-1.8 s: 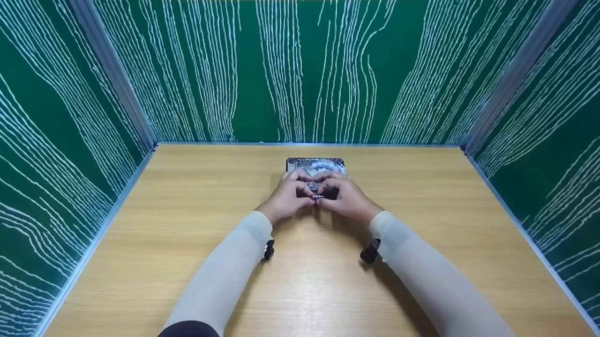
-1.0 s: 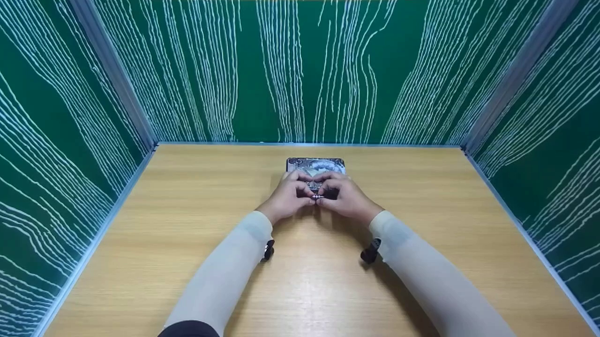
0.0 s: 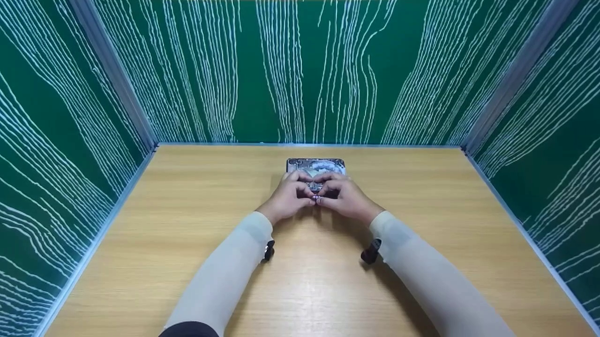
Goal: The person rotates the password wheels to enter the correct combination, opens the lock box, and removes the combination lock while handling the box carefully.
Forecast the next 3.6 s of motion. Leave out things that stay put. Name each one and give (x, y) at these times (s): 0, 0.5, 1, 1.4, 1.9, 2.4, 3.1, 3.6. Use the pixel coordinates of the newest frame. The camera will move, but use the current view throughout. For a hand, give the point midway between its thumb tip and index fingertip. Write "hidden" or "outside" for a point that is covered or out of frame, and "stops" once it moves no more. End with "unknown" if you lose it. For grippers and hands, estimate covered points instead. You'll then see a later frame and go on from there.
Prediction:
small red combination padlock: (317, 198) (318, 198) (318, 198) (318, 197) (318, 197) (317, 197) (316, 195) (321, 219)
left hand: (325, 199) (325, 199) (324, 199) (324, 199) (324, 198) (326, 198) (328, 197) (331, 219)
right hand: (329, 197) (331, 198) (335, 197) (334, 196) (333, 197) (332, 197) (332, 198) (335, 218)

